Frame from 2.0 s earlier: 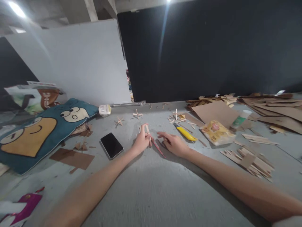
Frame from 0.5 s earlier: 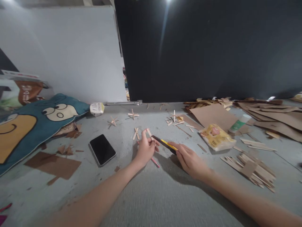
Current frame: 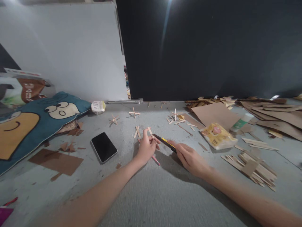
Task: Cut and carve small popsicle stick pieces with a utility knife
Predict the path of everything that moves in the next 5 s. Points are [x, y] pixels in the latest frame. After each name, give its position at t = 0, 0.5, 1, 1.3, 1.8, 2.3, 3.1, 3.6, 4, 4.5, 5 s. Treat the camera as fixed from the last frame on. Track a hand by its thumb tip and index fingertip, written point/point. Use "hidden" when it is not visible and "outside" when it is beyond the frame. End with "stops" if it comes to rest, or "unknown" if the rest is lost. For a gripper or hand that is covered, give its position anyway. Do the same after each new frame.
yellow and black utility knife: [167, 144] [169, 146] [170, 149] [171, 150] [171, 151] [171, 151] [172, 152] [171, 152] [171, 152] [170, 150] [170, 149]
left hand: [157, 139]/[152, 131] [156, 139]/[154, 131] [158, 141]/[157, 134] [159, 141]/[159, 133] [159, 143]/[159, 133] [159, 143]/[160, 132] [157, 142]/[160, 133] [157, 143]/[160, 134] [158, 143]/[159, 133] [158, 140]/[157, 133] [159, 140]/[157, 136]
right hand: [177, 150]/[166, 142] [173, 153]/[165, 142] [172, 156]/[166, 145] [173, 156]/[167, 146] [172, 157]/[166, 147] [172, 157]/[167, 147] [172, 159]/[167, 148] [172, 159]/[167, 148] [172, 159]/[166, 148] [171, 155]/[167, 146] [171, 155]/[166, 145]

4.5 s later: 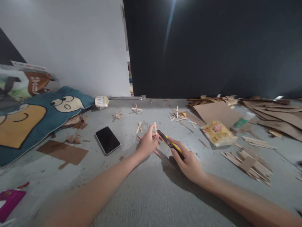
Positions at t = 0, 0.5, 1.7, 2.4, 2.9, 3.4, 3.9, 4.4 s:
yellow and black utility knife: [171, 144] [171, 143] [177, 138] [189, 137] [187, 135] [167, 118] [164, 123] [163, 124]
small popsicle stick piece: [156, 129] [155, 128] [160, 126] [165, 147] [167, 146] [157, 139] [160, 139] [159, 140]
red patterned pencil: [149, 145] [149, 145] [149, 145] [145, 143] [140, 141] stops
left hand: [160, 135]/[159, 128] [160, 135]/[159, 131] [160, 130]/[158, 133] [162, 139]/[161, 143] [169, 158]/[172, 151] [158, 148]/[161, 141] stops
right hand: [172, 150]/[168, 141] [171, 149]/[167, 140] [179, 141]/[177, 135] [190, 136]/[186, 135] [187, 129]/[186, 132] [157, 104]/[167, 117] [159, 108]/[167, 119] [156, 110]/[165, 120]

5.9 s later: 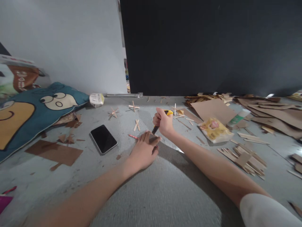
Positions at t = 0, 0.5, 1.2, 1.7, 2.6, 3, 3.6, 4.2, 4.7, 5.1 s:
small popsicle stick piece: [157, 138] [157, 139] [150, 133] [150, 133] [153, 134] [152, 133] [153, 134] [152, 134] [153, 133] [149, 133]
left hand: [156, 147]/[161, 140] [156, 147]/[160, 139] [150, 145]/[156, 138] [143, 143]/[149, 141] [144, 142]/[150, 139] [144, 142]/[149, 138] stops
right hand: [154, 108]/[164, 117] [155, 108]/[164, 118] [155, 110]/[163, 122] [155, 110]/[163, 121] [159, 105]/[167, 116] [155, 107]/[163, 119] [158, 106]/[165, 118] [155, 107]/[163, 118] [153, 111]/[162, 120] [148, 119]/[158, 125]

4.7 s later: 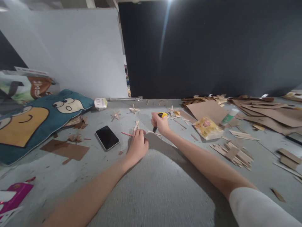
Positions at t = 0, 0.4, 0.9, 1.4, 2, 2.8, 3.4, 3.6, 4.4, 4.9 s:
yellow and black utility knife: [159, 122] [156, 121] [160, 120] [160, 120] [179, 139] [173, 138] [171, 140] [170, 142] [162, 153] [160, 149]
small popsicle stick piece: [152, 132] [148, 132] hidden hidden [150, 140] [150, 138] [150, 138] [150, 139] [140, 129] [143, 129]
left hand: [142, 140]/[146, 137] [144, 140]/[147, 136] [145, 141]/[148, 137] [145, 140]/[148, 137] [144, 137]/[148, 138] [144, 140]/[145, 141] [140, 144]/[142, 139] [140, 145]/[142, 139] [145, 134]/[145, 131] [147, 135]/[145, 127]
right hand: [150, 112]/[159, 120] [147, 120]/[155, 125] [150, 119]/[158, 124] [150, 118]/[157, 125] [171, 128]/[162, 135] [163, 134]/[160, 131] [160, 136]/[157, 136] [159, 138]/[156, 136] [152, 152]/[151, 142] [154, 148]/[149, 142]

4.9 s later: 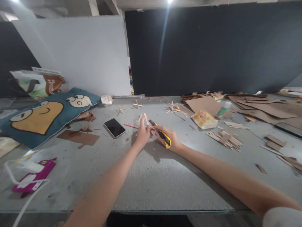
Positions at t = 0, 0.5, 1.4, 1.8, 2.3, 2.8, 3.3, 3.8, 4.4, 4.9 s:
left hand: [149, 125]/[148, 118] [150, 124]/[149, 118] [148, 126]/[150, 125] [148, 123]/[149, 122] [149, 123]/[149, 122] [149, 124]/[149, 122] [148, 124]/[149, 122] [148, 127]/[151, 124] stops

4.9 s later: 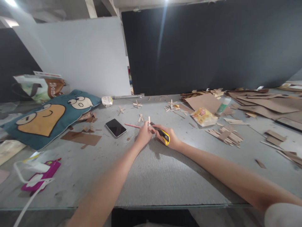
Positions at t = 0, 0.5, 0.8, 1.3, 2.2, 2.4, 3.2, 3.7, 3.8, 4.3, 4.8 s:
yellow and black utility knife: [162, 134] [162, 133] [164, 130] [165, 128] [170, 124] [167, 123] [164, 128] [164, 126] [164, 126] [160, 129] [160, 129]
small popsicle stick piece: [149, 122] [150, 121] [149, 121] [148, 120] [158, 129] [157, 128] [152, 126] [148, 123] [146, 122] stops
left hand: [150, 129]/[152, 124] [151, 126]/[152, 123] [151, 125]/[150, 123] [151, 124]/[150, 123] [154, 128]/[154, 128] [155, 126]/[153, 127] [156, 123]/[153, 126] [151, 122]/[150, 124] [149, 121]/[149, 122] [151, 125]/[147, 121] [150, 125]/[148, 120]
right hand: [156, 133]/[151, 129] [156, 131]/[153, 127] [157, 129]/[154, 126] [159, 126]/[154, 124] [164, 121]/[163, 120] [161, 122]/[162, 119] [158, 128]/[156, 124] [159, 127]/[158, 122] [160, 126]/[158, 122] [157, 131]/[156, 126] [157, 131]/[155, 126]

